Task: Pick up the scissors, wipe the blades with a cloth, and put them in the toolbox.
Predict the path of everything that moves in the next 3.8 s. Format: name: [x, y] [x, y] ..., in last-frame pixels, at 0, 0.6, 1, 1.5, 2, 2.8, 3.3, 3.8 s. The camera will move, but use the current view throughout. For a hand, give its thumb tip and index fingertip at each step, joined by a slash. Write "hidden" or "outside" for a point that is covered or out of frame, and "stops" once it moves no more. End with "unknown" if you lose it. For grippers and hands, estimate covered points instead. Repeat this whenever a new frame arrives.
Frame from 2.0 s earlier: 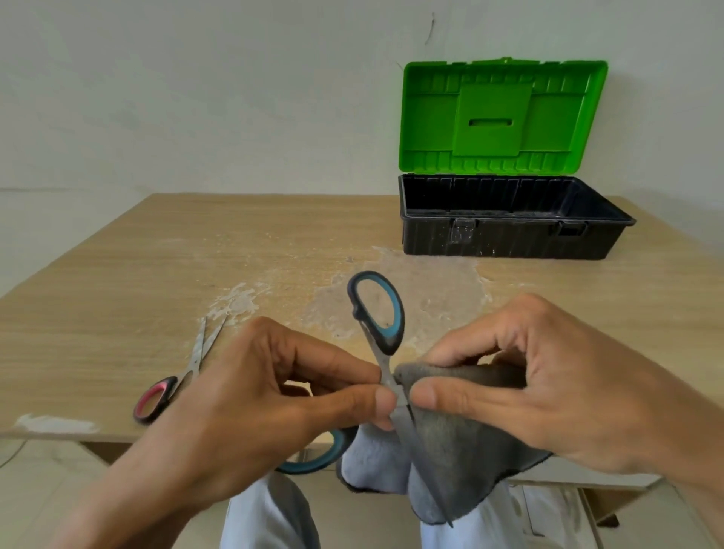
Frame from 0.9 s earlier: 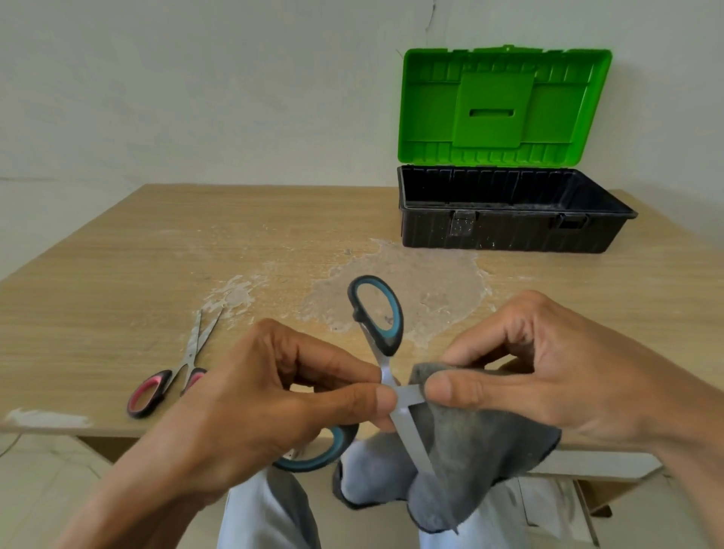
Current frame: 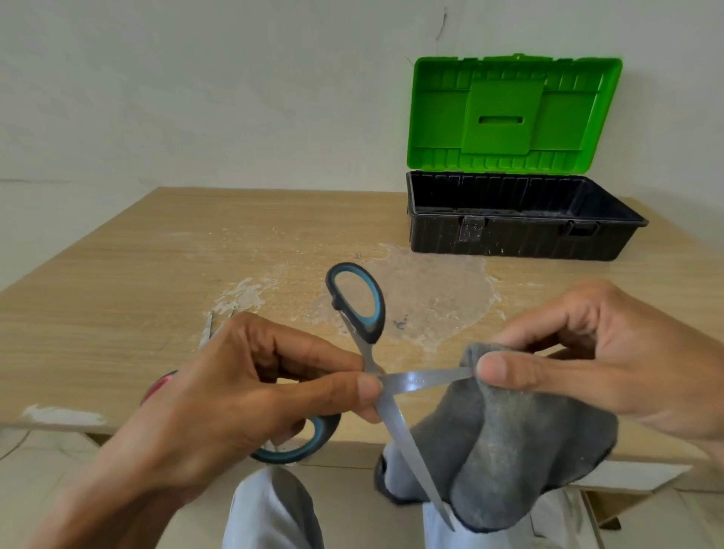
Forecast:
blue and black handled scissors: [380, 384] [359, 384] [362, 385] [375, 372] [372, 369] [380, 303] [415, 280] [422, 243]
gray and green cloth: [503, 439] [518, 434] [512, 439] [474, 429] [492, 443] [474, 437] [530, 407] [559, 367]
left hand: [395, 388]/[392, 389] [366, 408]/[359, 414] [357, 406]/[362, 395] [376, 378]/[382, 366] [367, 372]/[378, 362] [380, 315]/[393, 309] [411, 289]/[423, 296] [434, 242]/[426, 249]
right hand: [473, 352]/[465, 372] [530, 349]/[498, 359] [510, 343]/[477, 354] [488, 374]/[447, 351] [496, 351]/[457, 342] [489, 353]/[450, 355] [525, 319]/[495, 310] [526, 267]/[520, 278]

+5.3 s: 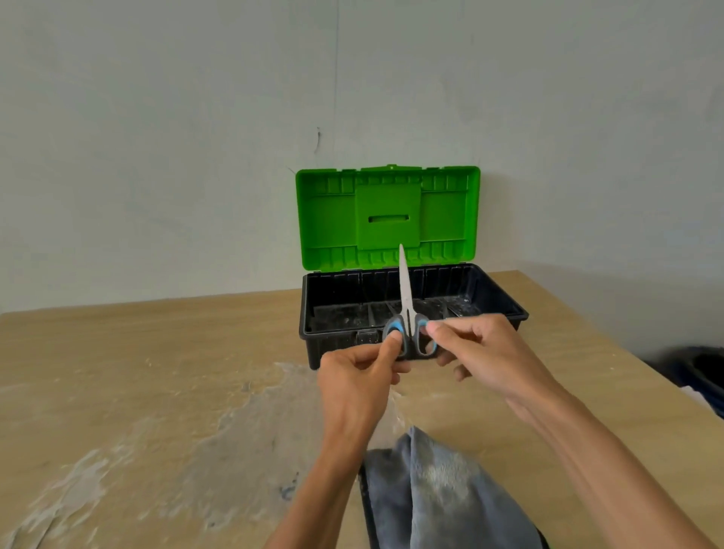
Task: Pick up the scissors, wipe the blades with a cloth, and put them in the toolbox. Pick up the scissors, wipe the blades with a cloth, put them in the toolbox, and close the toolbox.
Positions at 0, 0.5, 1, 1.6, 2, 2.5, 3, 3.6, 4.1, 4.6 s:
blue and black handled scissors: [408, 311] [364, 307] [343, 325] hidden hidden hidden hidden hidden hidden hidden
red and black handled scissors: outside outside outside outside outside outside outside [256, 468] [319, 481] [316, 470]
left hand: [395, 330]/[406, 349] [312, 307]/[300, 294] [308, 312]/[297, 299] [300, 314]/[284, 309] [187, 395]/[189, 380] outside outside [151, 537]/[191, 531] [288, 526]/[309, 543] [307, 507]/[318, 503]
right hand: [429, 324]/[420, 332] [383, 305]/[389, 316] [368, 323]/[369, 316] [337, 307]/[340, 318] [243, 396]/[254, 391] outside outside outside outside/[321, 542] outside/[309, 543]

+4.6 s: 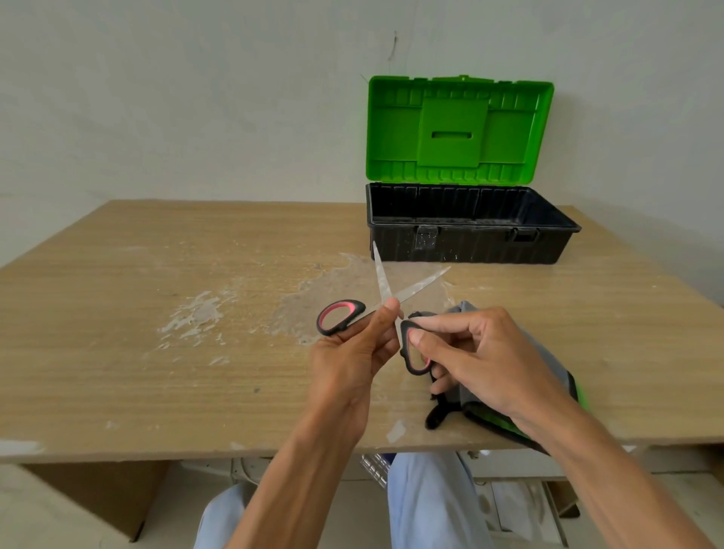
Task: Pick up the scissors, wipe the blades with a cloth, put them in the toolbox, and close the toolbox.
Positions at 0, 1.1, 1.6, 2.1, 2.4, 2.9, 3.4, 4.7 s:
red and black handled scissors: [391, 306] [322, 325] [318, 287] [327, 268] [327, 278] [336, 286] [329, 301] [321, 310]
gray and green cloth: [518, 360] [487, 357] [441, 308] [357, 320] [381, 364] [391, 363] [393, 376] [395, 406]
left hand: [398, 304]/[400, 313] [322, 323]/[332, 326] [311, 276]/[323, 293] [311, 269]/[330, 276] [307, 278]/[326, 285] [320, 285]/[335, 293] [312, 298]/[327, 311] [301, 307]/[320, 322]
right hand: [410, 335]/[401, 320] [493, 310]/[484, 326] [448, 239]/[430, 246] [347, 264]/[338, 267] [347, 278]/[342, 282] [362, 288]/[352, 291] [379, 301]/[366, 310] [371, 320]/[357, 334]

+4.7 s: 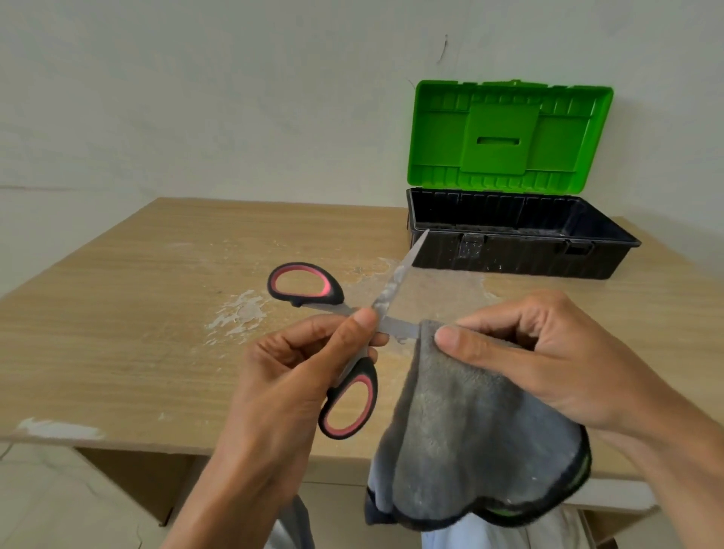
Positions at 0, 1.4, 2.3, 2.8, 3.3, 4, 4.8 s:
red and black handled scissors: [373, 318] [385, 335] [412, 335] [388, 340] [371, 335] [348, 330] [393, 332]
gray and green cloth: [475, 430] [473, 428] [475, 436] [481, 435] [485, 432] [505, 430] [459, 419]
left hand: [373, 318]/[386, 334] [385, 341]/[398, 352] [415, 342]/[422, 353] [393, 346]/[398, 364] [371, 341]/[381, 357] [352, 337]/[359, 351] [401, 340]/[404, 360]
right hand: [443, 335]/[423, 348] [444, 333]/[425, 347] [439, 342]/[424, 358] [436, 358]/[466, 402] [451, 352]/[461, 391] [497, 346]/[484, 368] [432, 336]/[430, 374]

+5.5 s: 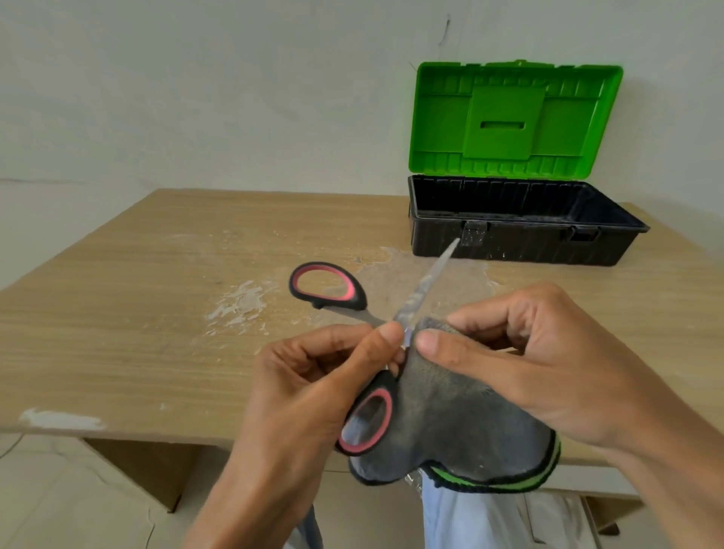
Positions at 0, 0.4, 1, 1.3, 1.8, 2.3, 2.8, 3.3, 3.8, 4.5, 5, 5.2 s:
red and black handled scissors: [397, 328] [407, 331] [369, 325] [378, 325] [379, 331] [358, 344] [352, 366] [383, 376] [384, 374] [392, 386] [383, 386] [383, 379]
gray and green cloth: [456, 413] [459, 417] [505, 400] [469, 431] [464, 430] [487, 423] [502, 389] [472, 400] [452, 430] [461, 447] [464, 450] [457, 441]
left hand: [401, 336]/[406, 355] [410, 341]/[417, 359] [372, 333]/[382, 348] [386, 333]/[392, 350] [382, 336]/[395, 357] [360, 357]/[369, 370] [349, 372]/[350, 393] [394, 377]/[388, 394] [392, 370]/[387, 388] [398, 388]/[395, 411] [389, 389]/[385, 414] [391, 377]/[388, 401]
right hand: [423, 334]/[420, 364] [413, 330]/[414, 365] [522, 327]/[481, 334] [438, 342]/[428, 381] [453, 355]/[431, 372] [497, 335]/[462, 351] [543, 310]/[499, 308] [472, 326]/[436, 342] [419, 379]/[376, 355] [420, 387]/[404, 374] [419, 389]/[410, 378] [408, 383]/[403, 372]

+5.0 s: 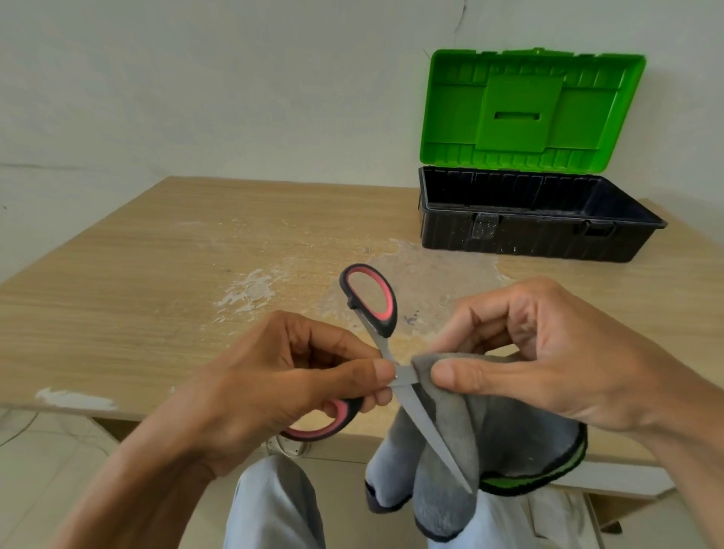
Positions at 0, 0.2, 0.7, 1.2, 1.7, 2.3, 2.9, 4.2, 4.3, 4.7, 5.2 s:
red and black handled scissors: [395, 372] [395, 365] [381, 366] [392, 369] [338, 351] [360, 367] [330, 311] [340, 300] [312, 287] [352, 307] [356, 304]
gray and green cloth: [475, 438] [468, 429] [482, 435] [497, 441] [543, 411] [495, 427] [520, 413] [494, 404] [517, 391] [522, 385] [525, 387]
left hand: [401, 375]/[396, 400] [403, 363]/[399, 387] [392, 370]/[381, 394] [395, 373]/[383, 398] [343, 365]/[325, 379] [362, 367]/[357, 383] [347, 317]/[332, 333] [334, 301]/[345, 318] [312, 292]/[326, 306] [350, 320]/[350, 325] [352, 313]/[362, 304]
right hand: [431, 377]/[421, 366] [420, 370]/[414, 359] [466, 377]/[453, 368] [488, 382]/[476, 369] [580, 338]/[533, 328] [483, 368]/[468, 354] [570, 362]/[522, 339] [493, 334]/[478, 322] [515, 314]/[506, 305] [534, 307]/[517, 302] [548, 305]/[512, 299]

